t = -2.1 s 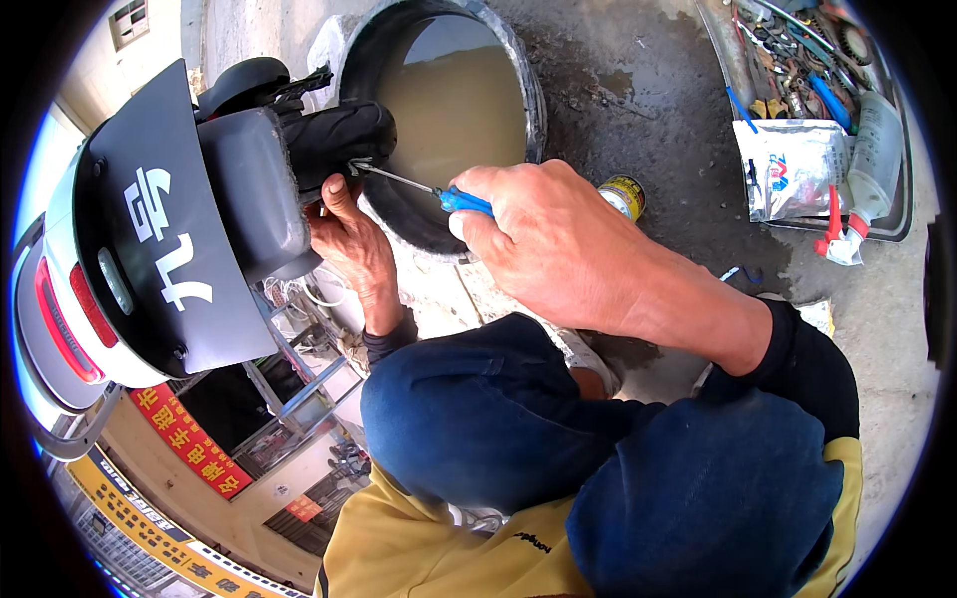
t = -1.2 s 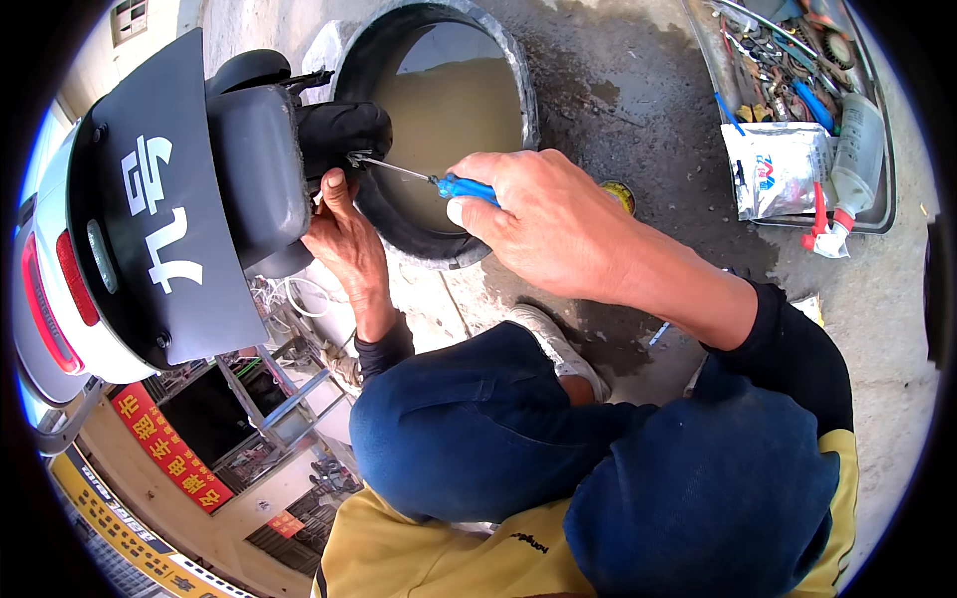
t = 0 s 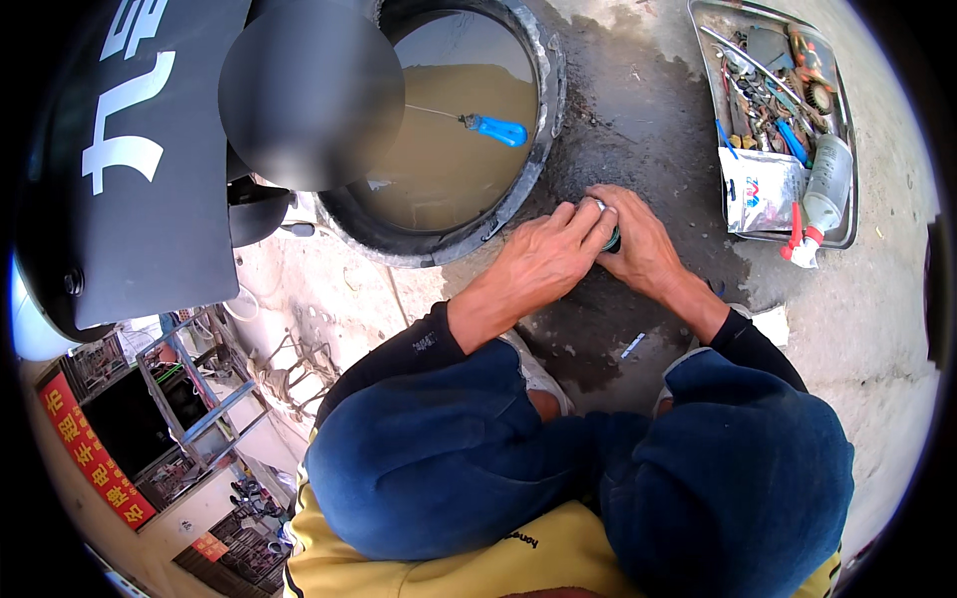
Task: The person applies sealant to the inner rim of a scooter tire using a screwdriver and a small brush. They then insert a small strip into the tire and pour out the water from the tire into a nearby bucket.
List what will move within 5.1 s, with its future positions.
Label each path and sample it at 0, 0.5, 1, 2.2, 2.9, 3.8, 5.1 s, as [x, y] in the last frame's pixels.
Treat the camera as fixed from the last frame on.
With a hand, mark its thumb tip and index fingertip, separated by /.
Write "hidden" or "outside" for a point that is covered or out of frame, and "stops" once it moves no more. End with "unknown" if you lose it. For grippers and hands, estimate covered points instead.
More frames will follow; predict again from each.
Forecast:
small yellow sealant can: [606, 227] [603, 220] [599, 216] [596, 219] [615, 219] [792, 107] [794, 101]
short blue-handled tool: [556, 290] [556, 290] [556, 290] [556, 290] [556, 290] [579, 291] [756, 121]
black rubber water basin: [437, 129] [437, 129] [437, 129] [437, 129] [437, 129] [437, 129] [455, 156]
left hand: [582, 246]/[606, 209] [583, 254]/[609, 228] [589, 256]/[615, 230] [588, 255]/[609, 219] [588, 240]/[607, 233] [573, 305]/[574, 281] [347, 224]/[362, 218]
right hand: [595, 246]/[594, 190] [590, 240]/[595, 195] [593, 239]/[597, 195] [589, 241]/[592, 197] [600, 233]/[595, 188] [771, 120]/[807, 92] [563, 91]/[574, 89]

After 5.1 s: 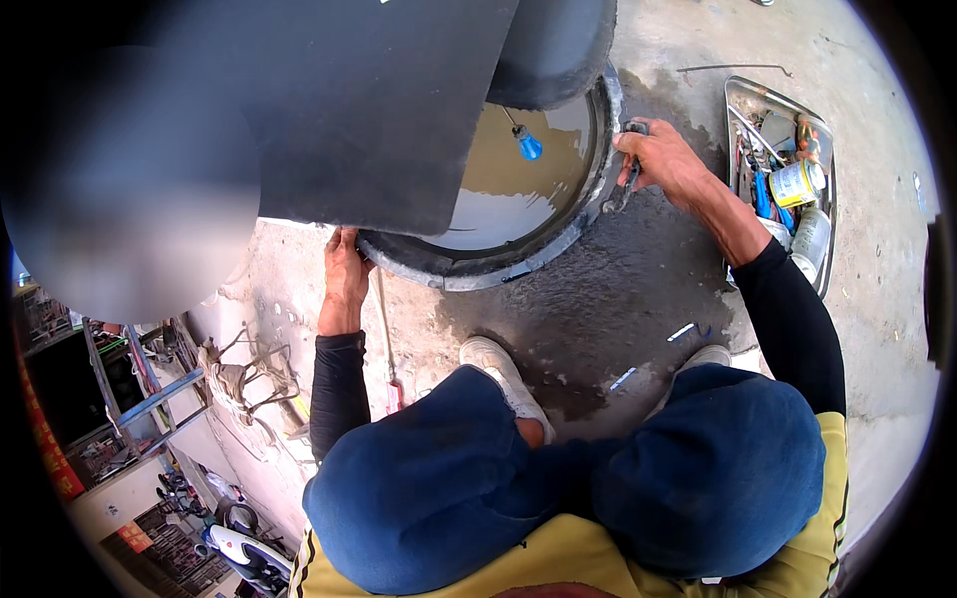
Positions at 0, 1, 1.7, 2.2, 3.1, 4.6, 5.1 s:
black rubber water basin: [493, 172] [553, 228] [560, 256] [549, 256] [609, 346] [612, 427] [678, 533]
left hand: [350, 217]/[363, 215] [399, 308]/[415, 307] [373, 258]/[366, 268] [390, 242]/[379, 248] [464, 380]/[449, 370] [549, 289]/[542, 272] [636, 428]/[628, 399]
right hand: [614, 136]/[616, 136] [681, 280]/[680, 267] [684, 298]/[683, 298] [642, 357]/[642, 350] [708, 385]/[715, 373] [645, 478]/[645, 474] [653, 572]/[651, 564]

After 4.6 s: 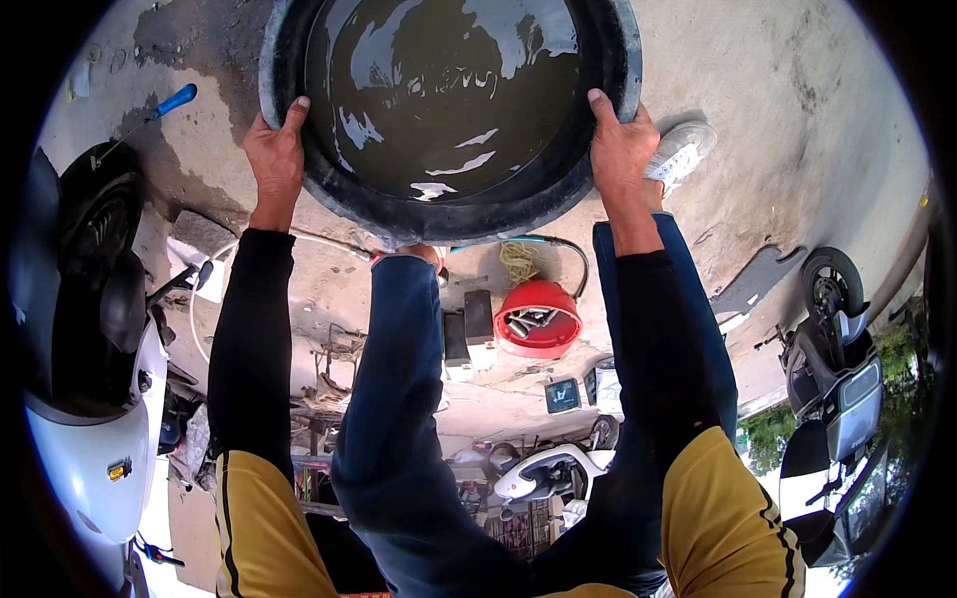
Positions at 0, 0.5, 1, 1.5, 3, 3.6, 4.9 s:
black rubber water basin: [449, 90] [647, 98] hidden hidden hidden hidden hidden
left hand: [300, 98]/[295, 95] [363, 79]/[350, 73] unknown
right hand: [595, 90]/[599, 88] [730, 181]/[724, 173] [914, 346]/[904, 333] unknown

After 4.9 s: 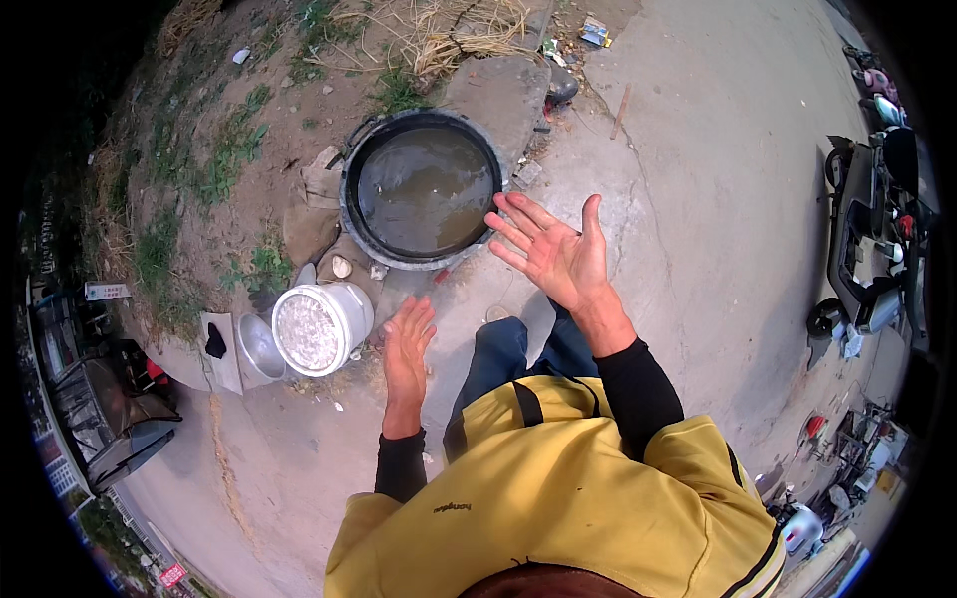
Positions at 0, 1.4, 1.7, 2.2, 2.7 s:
left hand: [389, 321]/[418, 298] [434, 236]/[425, 226] [463, 209]/[468, 199] [426, 213]/[411, 218] [402, 201]/[421, 196]
right hand: [603, 192]/[510, 196] [536, 240]/[510, 251] [493, 196]/[459, 207] [480, 196]/[449, 210] [407, 194]/[413, 196]

